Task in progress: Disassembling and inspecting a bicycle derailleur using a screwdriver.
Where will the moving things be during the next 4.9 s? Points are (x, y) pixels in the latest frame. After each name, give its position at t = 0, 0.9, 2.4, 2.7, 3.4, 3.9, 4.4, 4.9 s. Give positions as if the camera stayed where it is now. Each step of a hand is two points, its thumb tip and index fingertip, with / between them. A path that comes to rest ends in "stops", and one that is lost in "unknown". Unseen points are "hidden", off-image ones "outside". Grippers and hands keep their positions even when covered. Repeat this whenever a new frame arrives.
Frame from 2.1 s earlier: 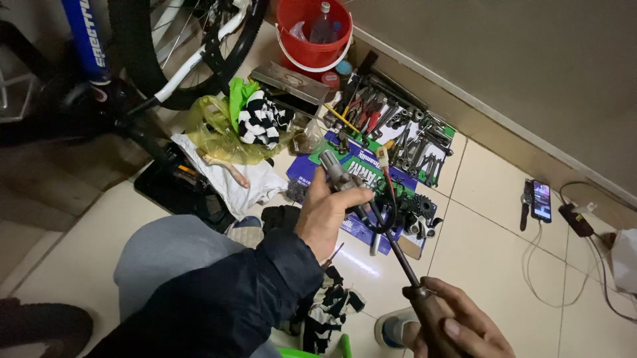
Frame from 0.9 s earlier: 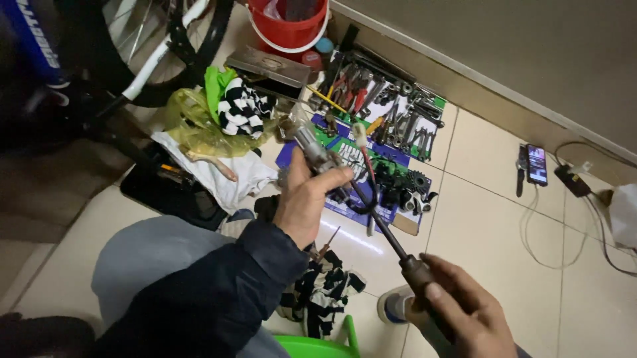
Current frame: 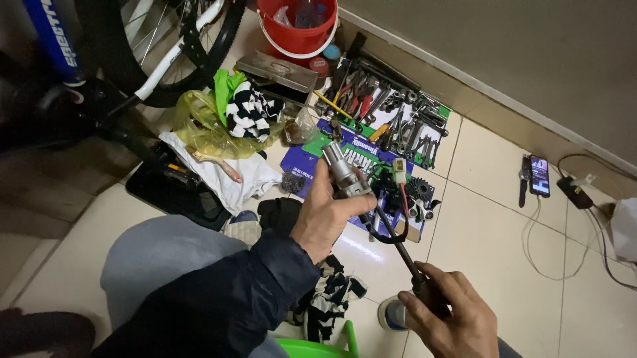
silver metal lock housing: (341, 170) (340, 171) (365, 239) (358, 245) (354, 253) (327, 245) (322, 247) (328, 239)
black switch base with wires and white plug: (368, 211) (365, 205) (370, 279) (368, 286) (369, 291) (345, 280) (338, 277) (346, 266)
large wooden-handled screwdriver: (419, 279) (431, 279) (390, 298) (386, 302) (379, 301) (359, 283) (353, 277) (361, 268)
left hand: (371, 199)/(353, 167) (351, 174)/(351, 163) (385, 252)/(380, 247) (379, 257)/(372, 259) (379, 266)/(366, 266) (345, 251)/(343, 249) (340, 253)/(339, 256) (348, 241)/(343, 243)
right hand: (402, 300)/(419, 266) (407, 306)/(422, 282) (384, 300)/(388, 272) (408, 258)/(403, 245) (394, 204)/(391, 210) (372, 223)/(370, 221) (362, 213)/(358, 211) (367, 220)/(364, 220)

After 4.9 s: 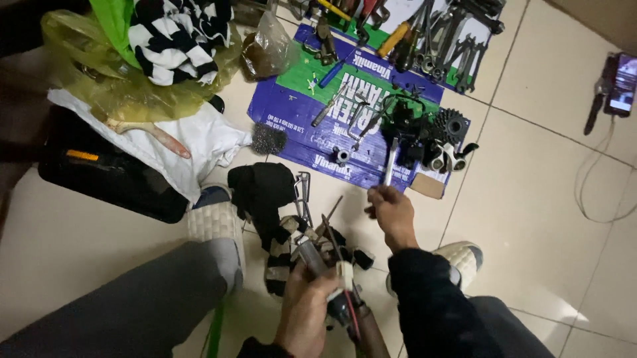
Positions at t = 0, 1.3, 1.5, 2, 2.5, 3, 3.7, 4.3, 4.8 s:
silver metal lock housing: (314, 261) (328, 264) (324, 268) (325, 267) (320, 270) (323, 271) (318, 270) (310, 268) (300, 273)
black switch base with wires and white plug: (340, 306) (356, 300) (354, 304) (357, 307) (353, 309) (354, 310) (349, 310) (343, 305) (338, 305)
large wooden-handled screwdriver: (361, 308) outside outside outside outside outside outside outside outside
left hand: (343, 264)/(335, 265) (329, 278)/(342, 232) (326, 286)/(342, 237) (333, 294)/(338, 230) (328, 298)/(334, 235) (332, 300)/(338, 235) (324, 304)/(329, 234) (341, 322)/(313, 230) (332, 306)/(322, 259)
right hand: (373, 192)/(369, 191) outside outside outside outside outside outside outside outside

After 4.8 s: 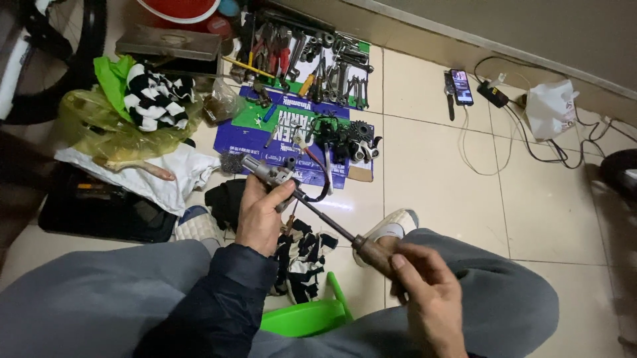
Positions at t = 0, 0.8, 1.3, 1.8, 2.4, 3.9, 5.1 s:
black switch base with wires and white plug: (294, 190) (295, 184) (298, 181) (296, 178) (295, 178) (300, 177) (300, 176)
large wooden-handled screwdriver: (358, 243) (368, 229) (371, 227) (369, 228) (368, 229) (376, 223) (378, 218)
left hand: (288, 183)/(279, 168) (292, 183)/(272, 158) (294, 184)/(279, 161) (293, 184)/(274, 156) (287, 179)/(265, 156) (290, 179)/(271, 157) (291, 180)/(275, 154)
right hand: (395, 262)/(394, 249) (401, 265)/(415, 239) (405, 261)/(420, 234) (417, 244)/(411, 234) (419, 245)/(410, 235) (410, 265)/(425, 234) (420, 246)/(432, 215)

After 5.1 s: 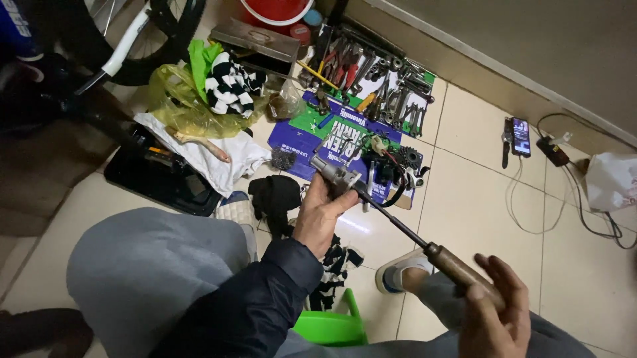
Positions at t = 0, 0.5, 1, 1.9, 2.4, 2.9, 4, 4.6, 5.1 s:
left hand: (352, 191)/(338, 163) (353, 191)/(320, 171) (351, 191)/(329, 167) (349, 192)/(328, 169) (350, 192)/(331, 168) (349, 193)/(323, 171) (350, 192)/(315, 175) (351, 195)/(320, 175) (349, 193)/(337, 174)
right hand: (475, 289)/(491, 260) (473, 294)/(491, 263) (472, 294)/(487, 265) (478, 283)/(480, 265) (471, 291)/(483, 271) (474, 276)/(463, 268) (460, 295)/(478, 261) (473, 294)/(486, 270) (473, 297)/(487, 280)

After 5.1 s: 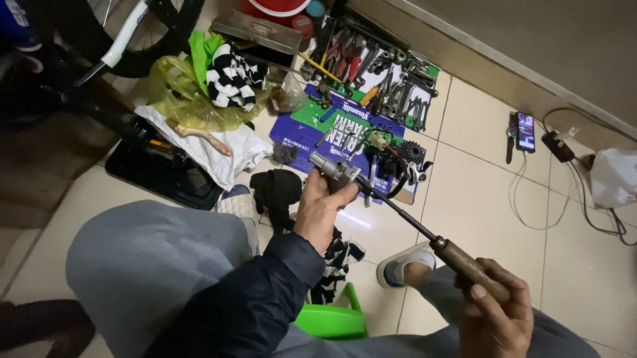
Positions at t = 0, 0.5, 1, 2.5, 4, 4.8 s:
silver metal lock housing: (333, 171) (317, 168) (310, 180) (345, 197) (343, 185) (393, 184)
black switch base with wires and white plug: (360, 184) (345, 178) (315, 183) (350, 202) (358, 198) (415, 200)
large wooden-handled screwdriver: (438, 244) (445, 244) (429, 231) (386, 222) (368, 241) (375, 262)
left hand: (351, 185)/(340, 166) (336, 177)/(332, 171) (306, 166)/(308, 164) (361, 183)/(356, 185) (356, 175)/(355, 182) (398, 179)/(406, 166)
right hand: (476, 290)/(490, 273) (489, 294)/(494, 270) (458, 273)/(469, 260) (399, 240)/(406, 240) (386, 251)/(385, 257) (405, 209)/(416, 192)

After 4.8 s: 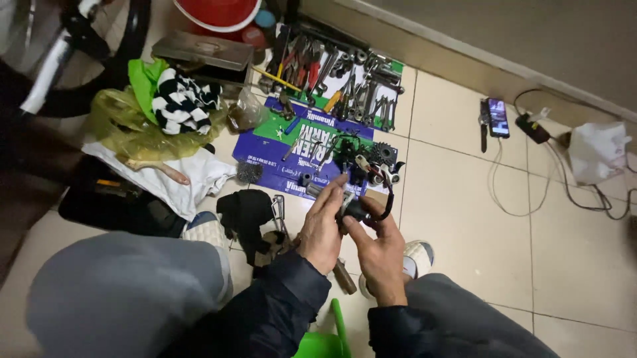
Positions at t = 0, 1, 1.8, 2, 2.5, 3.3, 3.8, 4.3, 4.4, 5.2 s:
silver metal lock housing: (333, 196) (331, 231) (323, 232) (322, 228) (317, 225) (315, 229) (352, 241) (336, 231) (325, 222) (323, 223)
black switch base with wires and white plug: (357, 210) (393, 248) (390, 250) (389, 249) (370, 245) (329, 260) hidden hidden hidden hidden
left hand: (336, 191)/(345, 175) (307, 198)/(333, 192) (326, 221)/(325, 207) (323, 222)/(319, 206) (318, 218)/(317, 206) (313, 224)/(313, 198) (349, 261)/(375, 248) (343, 252)/(350, 226) (334, 233)/(325, 196) (311, 219)/(309, 197)
right hand: (348, 221)/(360, 200) (407, 263)/(396, 240) (403, 258)/(392, 237) (404, 257)/(395, 234) (382, 251)/(377, 231) (328, 255)/(348, 250) (371, 229)/(342, 215) (359, 233)/(346, 224) (350, 235)/(342, 225) (361, 237)/(350, 230)

